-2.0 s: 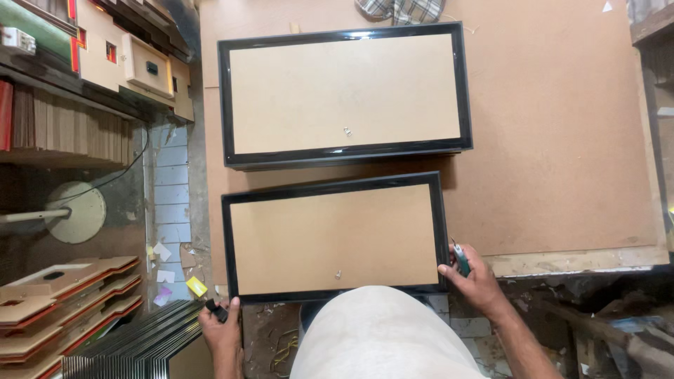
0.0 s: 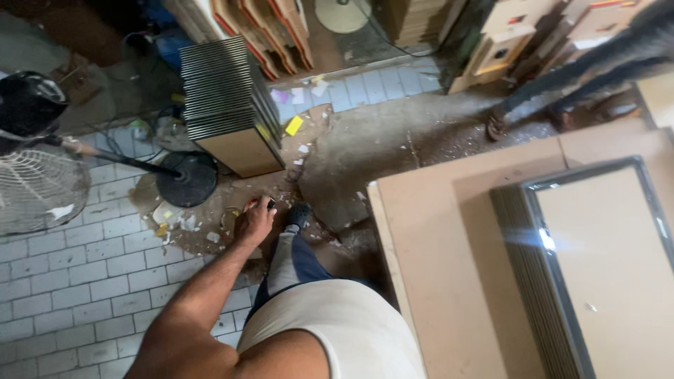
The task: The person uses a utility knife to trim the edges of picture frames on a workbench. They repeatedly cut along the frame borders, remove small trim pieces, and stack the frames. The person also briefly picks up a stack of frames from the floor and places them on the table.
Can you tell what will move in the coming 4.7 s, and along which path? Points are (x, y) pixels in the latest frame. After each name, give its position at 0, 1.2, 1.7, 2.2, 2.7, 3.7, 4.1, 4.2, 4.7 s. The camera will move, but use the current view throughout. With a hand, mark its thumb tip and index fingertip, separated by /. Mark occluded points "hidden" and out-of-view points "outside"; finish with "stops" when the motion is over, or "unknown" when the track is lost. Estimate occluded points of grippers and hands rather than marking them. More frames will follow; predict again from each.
black tape roll: (269, 204) hidden hidden hidden (167, 161) (416, 166) (400, 168) (402, 167) (457, 334)
bundle of picture frames: hidden (201, 112) (216, 138) (221, 147) (226, 121) (433, 282) (428, 274) (426, 274) (448, 318)
black-edged picture frame: hidden hidden hidden hidden (224, 141) (433, 281) (429, 273) (428, 273) (448, 318)
right hand: (496, 346)/(527, 364) (205, 125)/(194, 102) (212, 133)/(210, 120) (219, 147)/(217, 137) (236, 149)/(259, 140) outside outside outside outside

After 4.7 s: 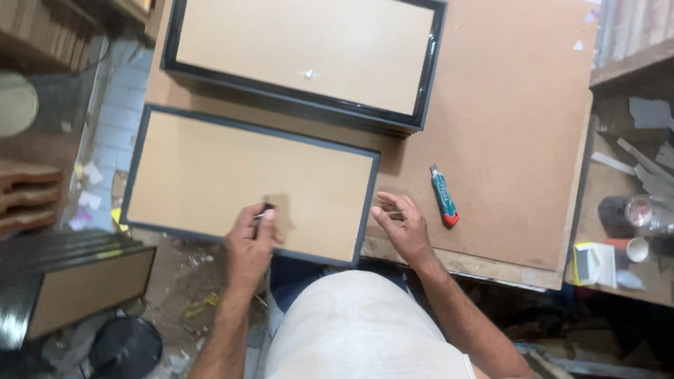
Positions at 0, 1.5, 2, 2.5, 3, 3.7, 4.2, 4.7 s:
teal utility knife: (443, 197) (443, 197) (443, 197) (443, 197) (411, 215) (375, 252) (362, 241) (337, 271)
black tape roll: (262, 214) (339, 283) (340, 279) (340, 274) (340, 271) (342, 268) (337, 277) (281, 283)
left hand: (268, 213)/(269, 208) (348, 267)/(345, 271) (348, 266)/(346, 271) (347, 262)/(345, 267) (346, 260)/(345, 268) (348, 258)/(348, 264) (342, 276)/(336, 273) (293, 288)/(294, 277)
right hand: (375, 211)/(379, 196) (370, 156)/(376, 154) (368, 154)/(380, 149) (358, 240)/(381, 243) (401, 223)/(400, 218) (366, 266)/(378, 257) (351, 260)/(365, 245) (306, 276)/(311, 275)

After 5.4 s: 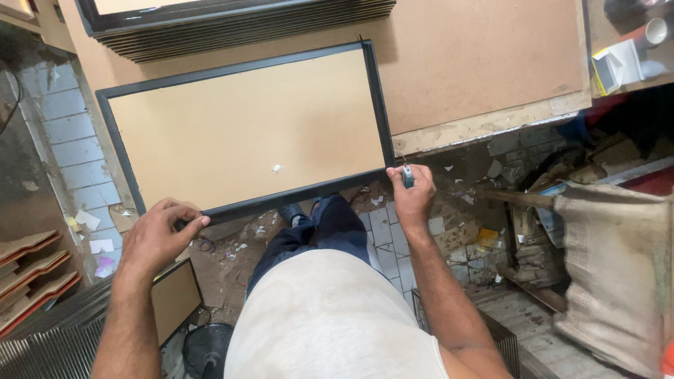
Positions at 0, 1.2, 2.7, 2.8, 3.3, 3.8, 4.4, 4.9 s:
teal utility knife: (408, 177) (386, 191) (269, 217) (192, 244) (146, 243) (144, 236) (187, 180) (377, 80)
black tape roll: (183, 222) (193, 208) (133, 222) (135, 222) (129, 222) (131, 221) (124, 189) (122, 113)
left hand: (208, 221)/(197, 221) (212, 208)/(200, 213) (144, 225)/(152, 219) (145, 226)/(153, 219) (139, 223)/(149, 220) (142, 221)/(150, 216) (143, 186)/(149, 179) (155, 119)/(156, 112)
right hand: (390, 171)/(398, 173) (387, 176)/(401, 159) (280, 211)/(297, 186) (215, 227)/(222, 202) (153, 240)/(167, 238) (152, 238)/(171, 241) (182, 179)/(184, 180) (353, 79)/(360, 86)

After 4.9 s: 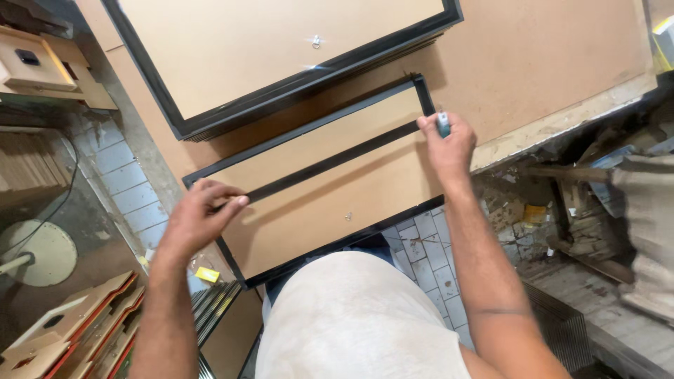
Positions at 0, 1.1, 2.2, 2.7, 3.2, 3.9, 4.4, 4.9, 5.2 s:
teal utility knife: (443, 125) (441, 84) (397, 127) (368, 139) (189, 236) (203, 190) (206, 164) (216, 210) (229, 228)
black tape roll: (219, 202) (215, 162) (165, 186) (169, 185) (173, 184) (178, 185) (171, 188) (203, 271) (225, 289)
left hand: (247, 202)/(243, 193) (232, 164)/(222, 170) (180, 186)/(185, 185) (183, 183)/(189, 183) (186, 182)/(192, 183) (186, 180)/(191, 180) (180, 185)/(180, 183) (206, 258)/(205, 253) (225, 277)/(221, 269)
right hand: (413, 122)/(420, 127) (416, 83)/(442, 78) (363, 134)/(412, 82) (334, 142)/(386, 87) (168, 259)/(177, 185) (198, 199)/(219, 198) (187, 179)/(221, 169) (207, 225)/(208, 219) (225, 243)/(227, 239)

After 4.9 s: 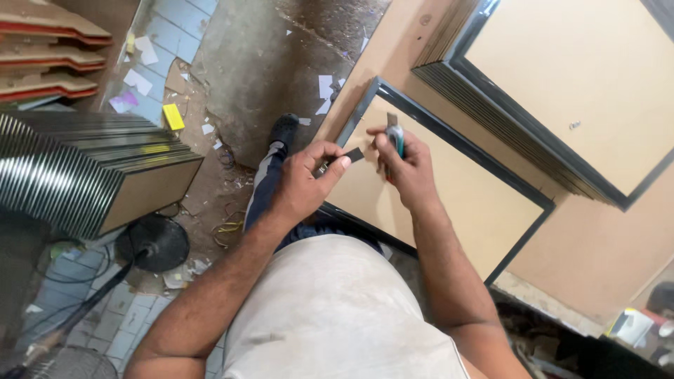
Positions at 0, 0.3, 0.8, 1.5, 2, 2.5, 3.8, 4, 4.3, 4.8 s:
teal utility knife: (395, 139) (377, 158) (399, 82) (406, 68) (324, 189) (325, 206) (489, 270) (495, 269) (569, 317) (672, 204)
black tape roll: (327, 165) (320, 194) (295, 217) (296, 215) (296, 210) (295, 210) (293, 177) (294, 173) (291, 177) (430, 31)
black-edged picture frame: (437, 184) (437, 184) (437, 184) (437, 184) (437, 184) (437, 184) (431, 198) (431, 201) (484, 236) (606, 86)
left hand: (347, 161)/(342, 154) (338, 189)/(333, 177) (308, 209)/(302, 207) (309, 204)/(305, 207) (311, 201)/(305, 203) (307, 201)/(307, 198) (311, 188)/(295, 163) (317, 186)/(298, 165) (316, 180)/(295, 164) (442, 48)/(440, 13)
right hand: (375, 141)/(372, 134) (357, 163)/(361, 161) (377, 89)/(392, 88) (378, 80)/(409, 75) (316, 187)/(332, 178) (326, 214)/(341, 209) (486, 269)/(493, 270) (489, 268)/(489, 270) (558, 312)/(545, 299) (653, 199)/(652, 196)

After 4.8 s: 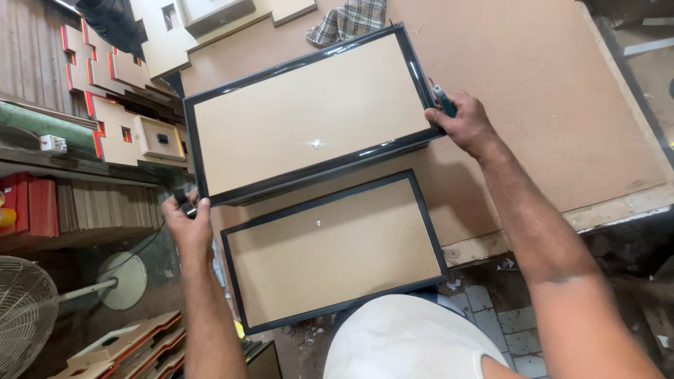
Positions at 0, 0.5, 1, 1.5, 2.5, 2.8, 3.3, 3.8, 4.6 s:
teal utility knife: (444, 101) (429, 125) (359, 226) (256, 300) (221, 228) (222, 221) (226, 224) (237, 317) (274, 323)
black tape roll: (187, 204) (210, 191) (245, 278) (240, 339) (253, 348) (254, 348) (258, 338) (257, 336) (252, 344)
left hand: (206, 200)/(184, 195) (230, 201)/(204, 187) (249, 270)/(251, 267) (242, 329)/(244, 323) (250, 335)/(257, 333) (250, 334)/(258, 332) (255, 327)/(265, 333) (254, 329)/(263, 332) (250, 332)/(256, 335)
right hand: (426, 115)/(431, 110) (421, 142)/(440, 129) (342, 231)/(349, 222) (250, 322)/(253, 313) (214, 238)/(219, 229) (215, 235)/(220, 224) (218, 238)/(227, 226) (233, 331)/(243, 316) (277, 330)/(280, 318)

